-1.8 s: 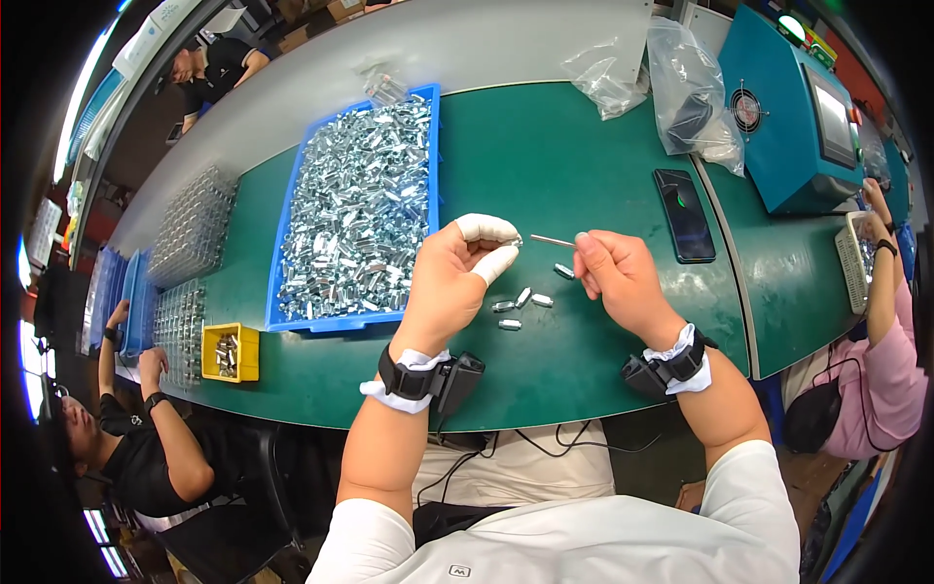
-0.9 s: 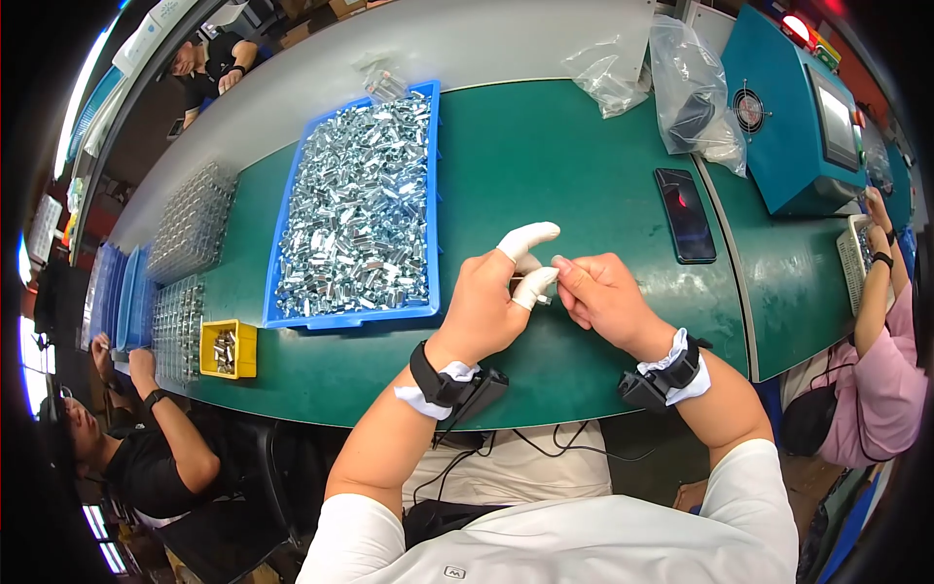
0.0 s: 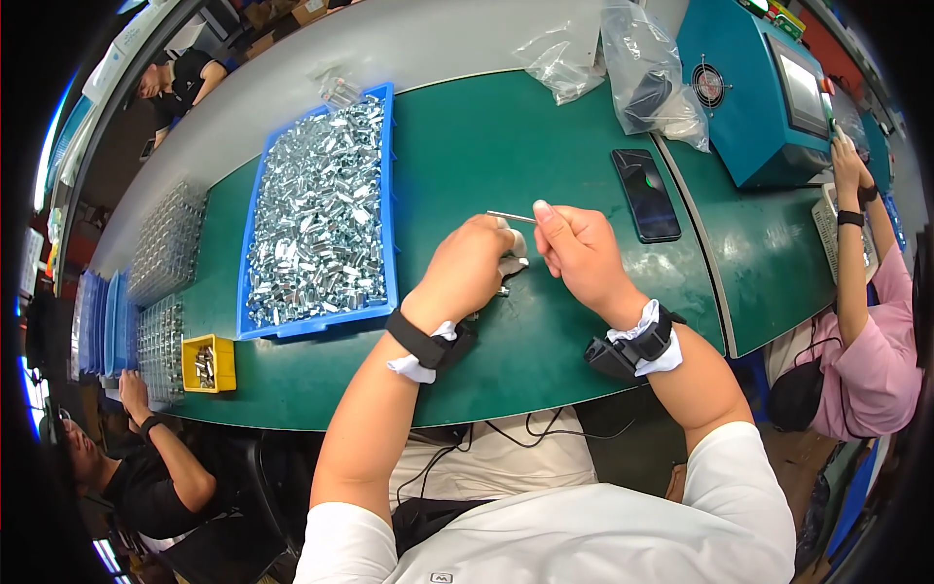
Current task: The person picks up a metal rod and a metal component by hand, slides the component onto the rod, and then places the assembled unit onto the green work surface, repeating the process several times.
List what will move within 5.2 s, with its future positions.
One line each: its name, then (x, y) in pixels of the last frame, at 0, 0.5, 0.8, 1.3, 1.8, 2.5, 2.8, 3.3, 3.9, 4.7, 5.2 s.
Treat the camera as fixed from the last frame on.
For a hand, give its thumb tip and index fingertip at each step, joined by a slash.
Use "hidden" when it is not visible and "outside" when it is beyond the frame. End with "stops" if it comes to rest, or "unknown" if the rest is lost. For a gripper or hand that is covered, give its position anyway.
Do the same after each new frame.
thin metal rod: (515, 218) (500, 233) (503, 252) (494, 261) (491, 243) (488, 252) (491, 260) (495, 259) (501, 232) (492, 268) (490, 275)
small silver metal component: (500, 245) (476, 227) (473, 251) (472, 264) hidden hidden hidden hidden hidden hidden hidden
small silver metal component: (460, 298) (460, 298) (460, 298) (460, 298) (460, 298) (460, 250) (467, 255) (477, 262) hidden hidden hidden
left hand: (507, 259)/(514, 241) (470, 225)/(471, 220) (504, 257)/(496, 256) (508, 267)/(496, 260) (381, 249)/(370, 243) (451, 235)/(455, 222) (479, 256)/(478, 258) (505, 260)/(493, 262) (473, 280)/(476, 259) (481, 272)/(476, 262) (496, 278)/(487, 274)
right hand: (540, 205)/(547, 254) (525, 224)/(538, 266) (515, 238)/(534, 279) (510, 249)/(529, 295) (518, 235)/(533, 280) (514, 244)/(528, 281) (509, 251)/(521, 284) (512, 247)/(525, 293) (526, 228)/(529, 270) (506, 263)/(521, 290) (504, 265)/(524, 307)

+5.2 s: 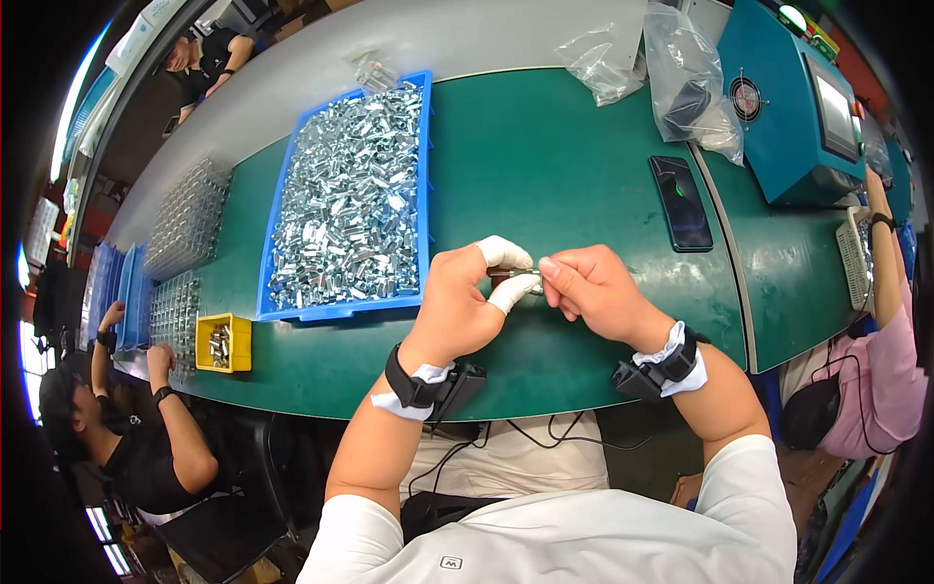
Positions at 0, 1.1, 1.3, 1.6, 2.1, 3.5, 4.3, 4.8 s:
thin metal rod: (527, 270) (539, 242) (539, 241) (533, 256) (533, 273) (535, 232) (532, 270) (536, 253)
small silver metal component: (498, 309) (498, 309) (498, 309) (498, 309) hidden (487, 238) (505, 272) hidden
left hand: (533, 274)/(525, 268) (501, 256)/(502, 243) (497, 251)/(498, 237) (500, 256)/(504, 236) (524, 273)/(528, 255) (491, 243)/(499, 229) (527, 274)/(526, 267) (497, 251)/(499, 243)
right hand: (542, 261)/(559, 305) (567, 237)/(579, 279) (568, 236)/(580, 278) (556, 251)/(573, 281) (540, 269)/(557, 303) (565, 232)/(569, 270) (543, 263)/(556, 292) (555, 250)/(562, 290)

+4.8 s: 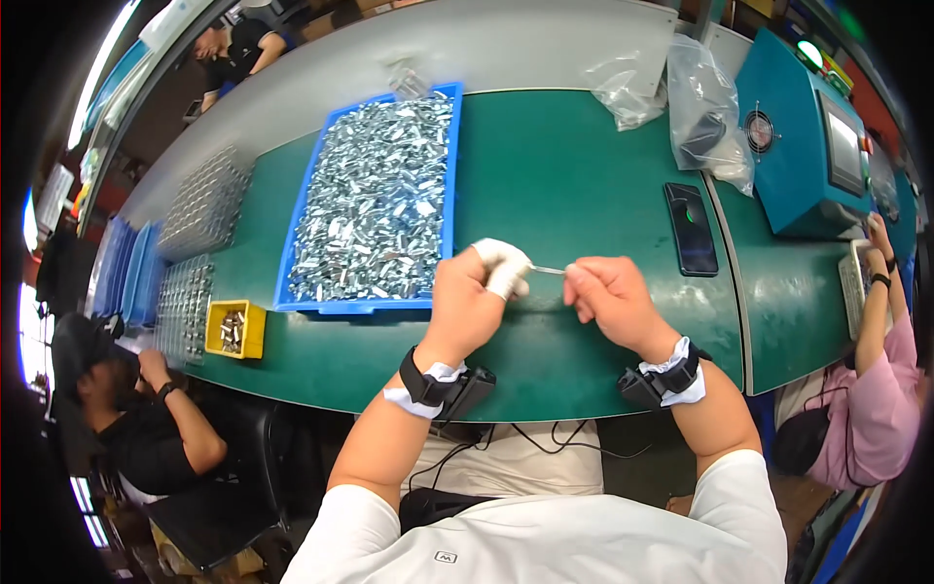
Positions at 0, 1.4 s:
thin metal rod: (549, 270) (583, 74)
left hand: (513, 266)/(515, 259) (533, 266)/(545, 257)
right hand: (567, 269)/(571, 306) (588, 67)/(599, 84)

